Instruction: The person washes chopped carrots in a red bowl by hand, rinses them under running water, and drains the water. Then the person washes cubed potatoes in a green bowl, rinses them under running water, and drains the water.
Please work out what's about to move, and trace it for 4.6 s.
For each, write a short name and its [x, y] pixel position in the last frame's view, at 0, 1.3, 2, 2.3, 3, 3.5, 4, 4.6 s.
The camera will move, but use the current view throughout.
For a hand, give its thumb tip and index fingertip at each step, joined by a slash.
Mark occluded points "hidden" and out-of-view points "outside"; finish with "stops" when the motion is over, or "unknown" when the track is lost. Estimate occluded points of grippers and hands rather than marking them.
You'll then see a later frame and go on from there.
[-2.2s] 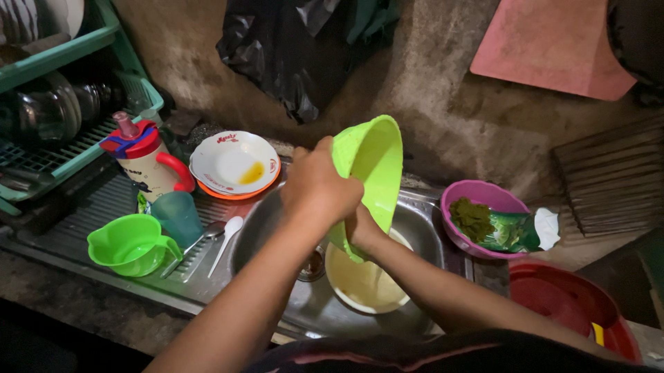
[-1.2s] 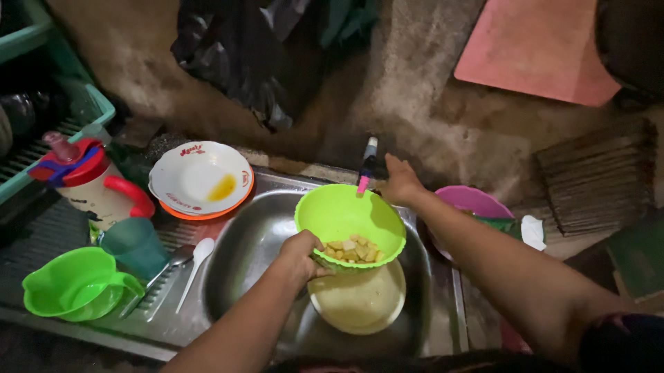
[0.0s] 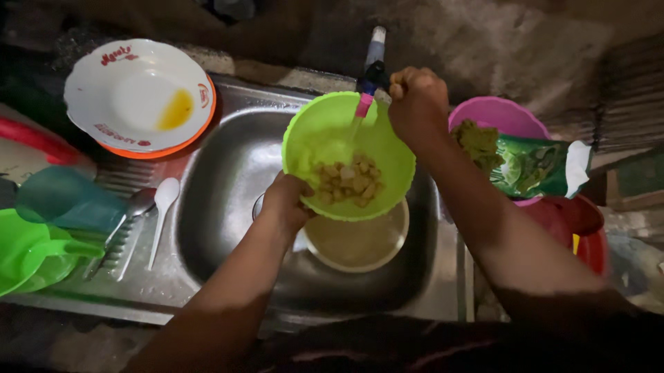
lime green scalloped bowl: [349, 155] [347, 160] [349, 157] [351, 155] [347, 159] [352, 180] [351, 201] [367, 213]
cubed potatoes: [348, 180] [344, 185] [346, 183] [345, 179] [342, 185] [335, 199] [332, 226] [354, 230]
left hand: [308, 192]/[304, 159] [311, 196]/[304, 166] [312, 195]/[310, 167] [313, 193]/[310, 168] [304, 196]/[305, 167] [300, 221]/[296, 200] [288, 252]/[286, 212] [296, 264]/[296, 222]
right hand: [396, 85]/[395, 80] [395, 81]/[393, 80] [390, 85]/[394, 84] [388, 91]/[391, 82] [398, 80]/[398, 68] [353, 237]/[328, 172] [332, 217]/[335, 168] [362, 235]/[349, 182]

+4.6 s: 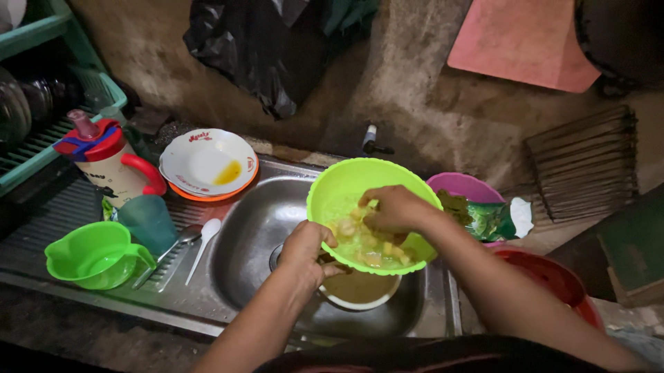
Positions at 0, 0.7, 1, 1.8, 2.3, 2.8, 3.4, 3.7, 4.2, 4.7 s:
lime green scalloped bowl: [373, 216] [374, 212] [373, 215] [370, 209] [364, 203] [362, 196] [364, 193] [362, 187] stops
cubed potatoes: [366, 234] [347, 234] [353, 235] [348, 221] [357, 227] [341, 217] [346, 214] [343, 213] [353, 212] [344, 201]
left hand: [331, 241]/[330, 223] [328, 239]/[327, 222] [327, 240]/[327, 221] [327, 238]/[328, 222] [324, 230]/[327, 215] [321, 225]/[324, 210] [321, 222]/[322, 207] [320, 219]/[323, 206] [320, 214]/[324, 200] [322, 216]/[322, 195]
right hand: [371, 232]/[364, 208] [351, 253]/[331, 208] [351, 241]/[343, 220] [344, 228]/[344, 186] [356, 224]/[352, 197] [346, 230]/[346, 202] [345, 219]/[346, 193] [342, 227]/[328, 183] [375, 228]/[348, 192] [342, 211]/[332, 182]

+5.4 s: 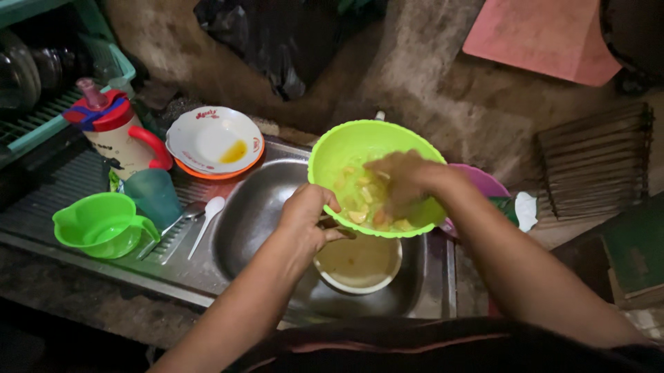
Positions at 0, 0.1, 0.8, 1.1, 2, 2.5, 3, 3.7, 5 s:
lime green scalloped bowl: [378, 178] [380, 179] [372, 174] [369, 173] [368, 175] [365, 166] [375, 157] [371, 155] [369, 191]
cubed potatoes: [365, 201] [362, 200] [352, 196] [346, 190] [342, 184] hidden hidden hidden [373, 209]
black tap handle: [410, 132] [410, 132] [410, 132] [410, 132] [410, 132] [410, 132] [410, 132] [410, 132] [386, 145]
left hand: [335, 204]/[335, 187] [336, 204]/[334, 187] [331, 197]/[325, 176] [327, 190]/[328, 173] [332, 180]/[325, 165] [336, 166]/[333, 148] [353, 146]/[338, 120] [357, 158]/[341, 131] [340, 204]/[341, 196]
right hand: [385, 217]/[370, 167] [381, 231]/[364, 181] [348, 195]/[355, 157] [343, 199]/[346, 164] [335, 195]/[335, 167] [333, 178]/[336, 151] [338, 172]/[342, 140] [343, 160]/[337, 146] [385, 157]/[392, 149]

